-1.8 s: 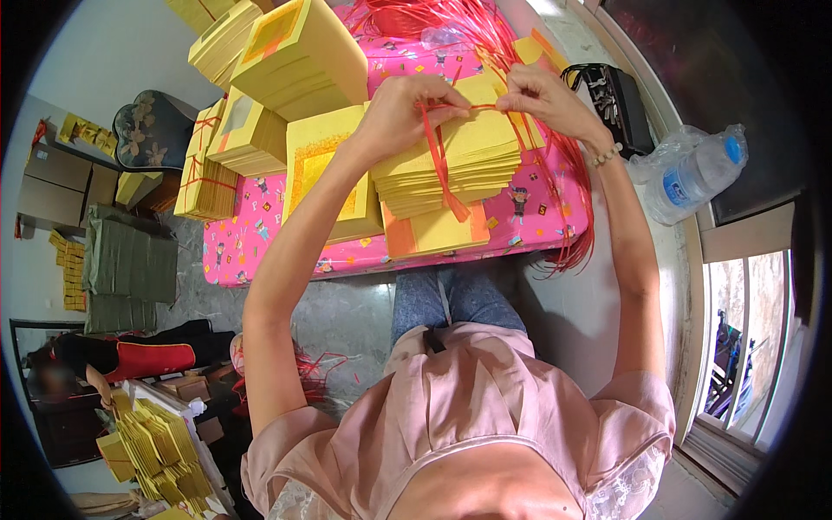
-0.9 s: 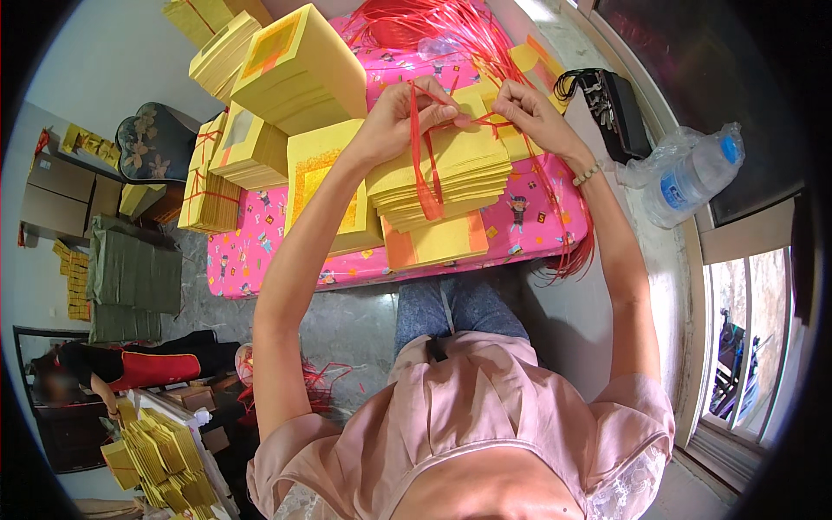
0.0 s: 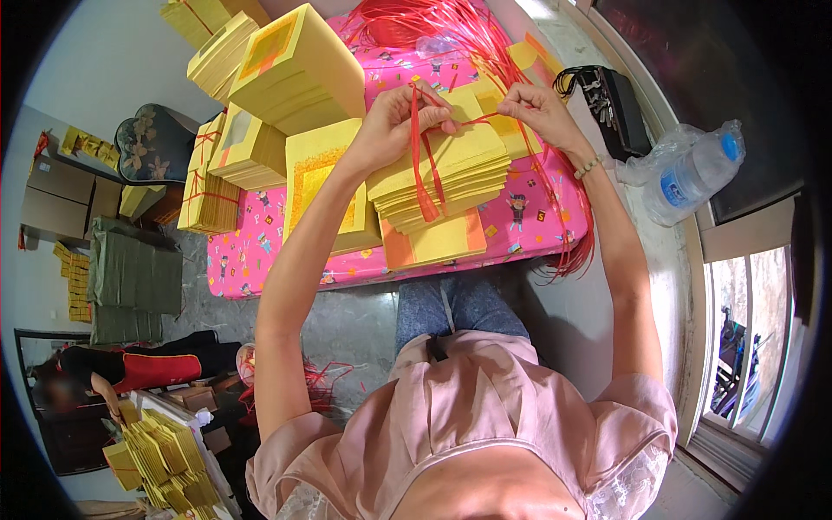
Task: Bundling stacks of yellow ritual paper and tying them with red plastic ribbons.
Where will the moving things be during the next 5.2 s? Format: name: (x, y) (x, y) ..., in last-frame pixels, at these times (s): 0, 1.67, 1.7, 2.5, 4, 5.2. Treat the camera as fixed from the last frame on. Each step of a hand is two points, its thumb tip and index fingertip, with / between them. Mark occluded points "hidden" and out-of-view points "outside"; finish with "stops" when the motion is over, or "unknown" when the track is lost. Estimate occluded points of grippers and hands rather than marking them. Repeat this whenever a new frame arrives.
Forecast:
red plastic tying ribbon: (449, 126) (475, 101) (475, 102) (474, 144) (463, 130) (453, 130)
left hand: (443, 109)/(446, 111) (477, 107)/(476, 115) (475, 107)/(475, 115) (470, 120)/(474, 120) (454, 114)/(464, 110) (433, 150)/(434, 131)
right hand: (497, 110)/(509, 117) (508, 109)/(502, 96) (508, 120)/(503, 106) (491, 188)/(510, 174) (481, 101)/(477, 92) (511, 119)/(518, 114)

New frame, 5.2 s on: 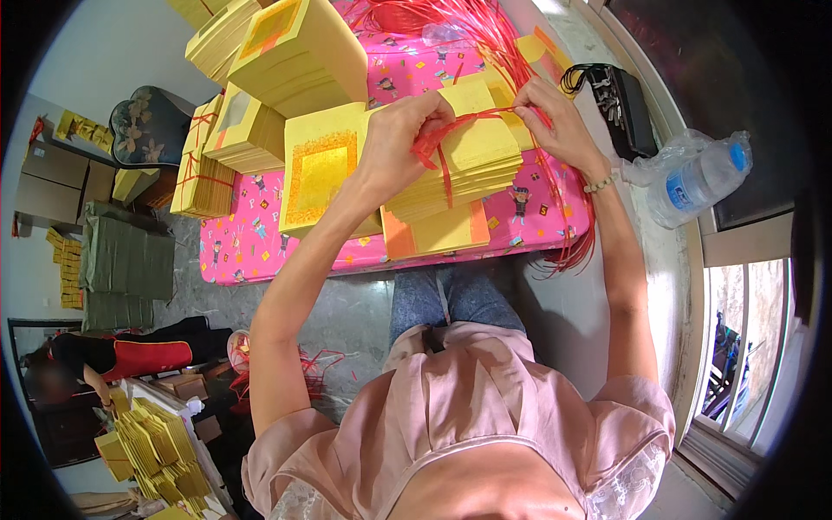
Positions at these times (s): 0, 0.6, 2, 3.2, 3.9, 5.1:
bundle of yellow ritual paper: (450, 156) (440, 146) (414, 162) stops
red plastic tying ribbon: (462, 120) (445, 131) (423, 161) (426, 162) (425, 160) (414, 161)
left hand: (441, 138)/(443, 119) (432, 200)/(379, 156) (386, 170)/(357, 157) (389, 185)/(358, 164) (394, 216)/(364, 200) (367, 190)/(358, 198)
right hand: (521, 112)/(528, 108) (512, 138)/(496, 112) (483, 130)/(484, 118) (470, 173)/(492, 138) (484, 210)/(506, 171) (490, 200)/(495, 176)

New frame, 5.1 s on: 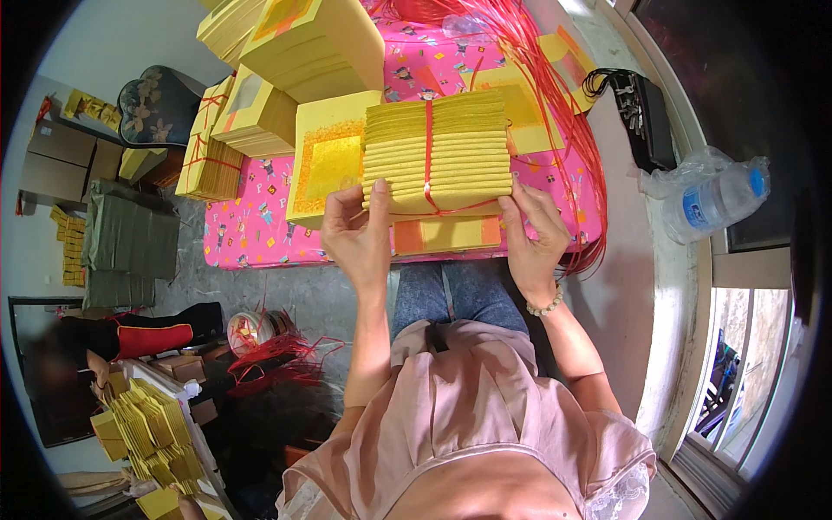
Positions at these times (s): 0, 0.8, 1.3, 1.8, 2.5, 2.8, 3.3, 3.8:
bundle of yellow ritual paper: (435, 156) (454, 147) (451, 182) (443, 161) (434, 177) (496, 141) (564, 195) (562, 200)
red plastic tying ribbon: (429, 156) (456, 138) (457, 190) (450, 202) (431, 177) (506, 131) (563, 181) (568, 194)
left hand: (379, 184)/(369, 190) (413, 191)/(362, 145) (382, 229)/(367, 181) (414, 224)/(369, 173) (379, 175)/(347, 139) (445, 155)/(396, 113) (564, 284)/(518, 228) (555, 171)/(528, 115)
right hand: (505, 202)/(512, 177) (510, 148)/(515, 107) (546, 170)/(513, 141) (510, 206)/(523, 128) (486, 219)/(514, 165) (586, 157)/(578, 123) (589, 139)/(573, 144) (566, 139)/(554, 136)

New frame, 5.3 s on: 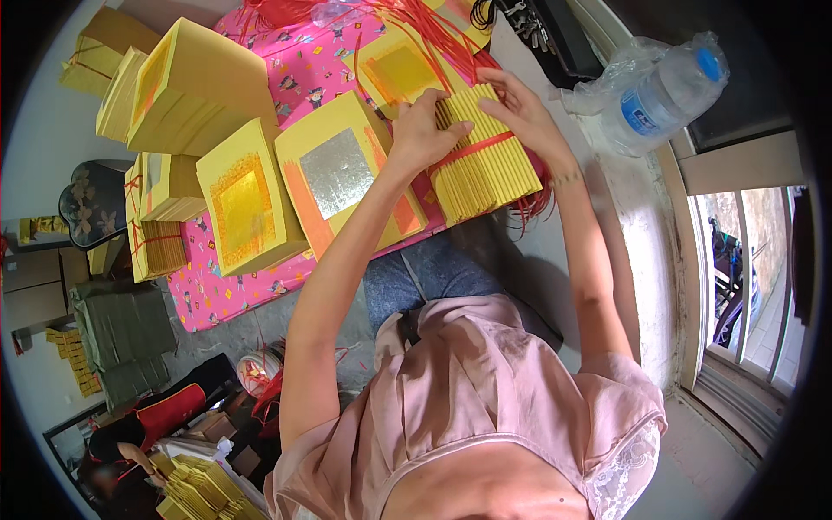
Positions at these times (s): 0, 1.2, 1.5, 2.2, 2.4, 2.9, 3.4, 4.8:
bundle of yellow ritual paper: (478, 156) (477, 153) (478, 154) (478, 153) (480, 154) (479, 154) (478, 154) (478, 122)
red plastic tying ribbon: (476, 147) (472, 145) (473, 147) (483, 141) (489, 140) (477, 143) (476, 147) (479, 121)
left hand: (469, 127)/(442, 98) (465, 124)/(438, 90) (469, 112)/(441, 99) (462, 111)/(424, 74) (484, 107)/(461, 79) (482, 103)/(465, 85) (483, 105)/(464, 90) (481, 160)/(388, 125)
right hand: (477, 108)/(474, 81) (497, 203)/(520, 156) (516, 184)/(527, 155) (505, 95)/(493, 81) (482, 89)/(471, 82) (482, 88)/(475, 89) (480, 93)/(472, 86) (539, 130)/(522, 112)

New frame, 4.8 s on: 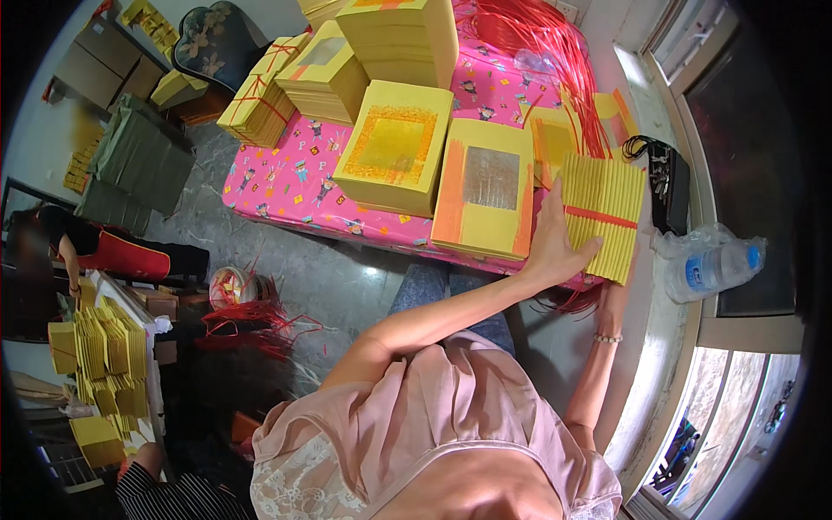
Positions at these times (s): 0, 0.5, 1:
bundle of yellow ritual paper: (599, 217) (370, 142) (299, 194)
red plastic tying ribbon: (601, 217) (389, 127) (294, 178)
left hand: (593, 241)/(554, 176) (328, 179)/(326, 150) (273, 218)/(287, 205)
right hand: (628, 250)/(622, 232) (419, 199)/(410, 133) (302, 218)/(295, 188)

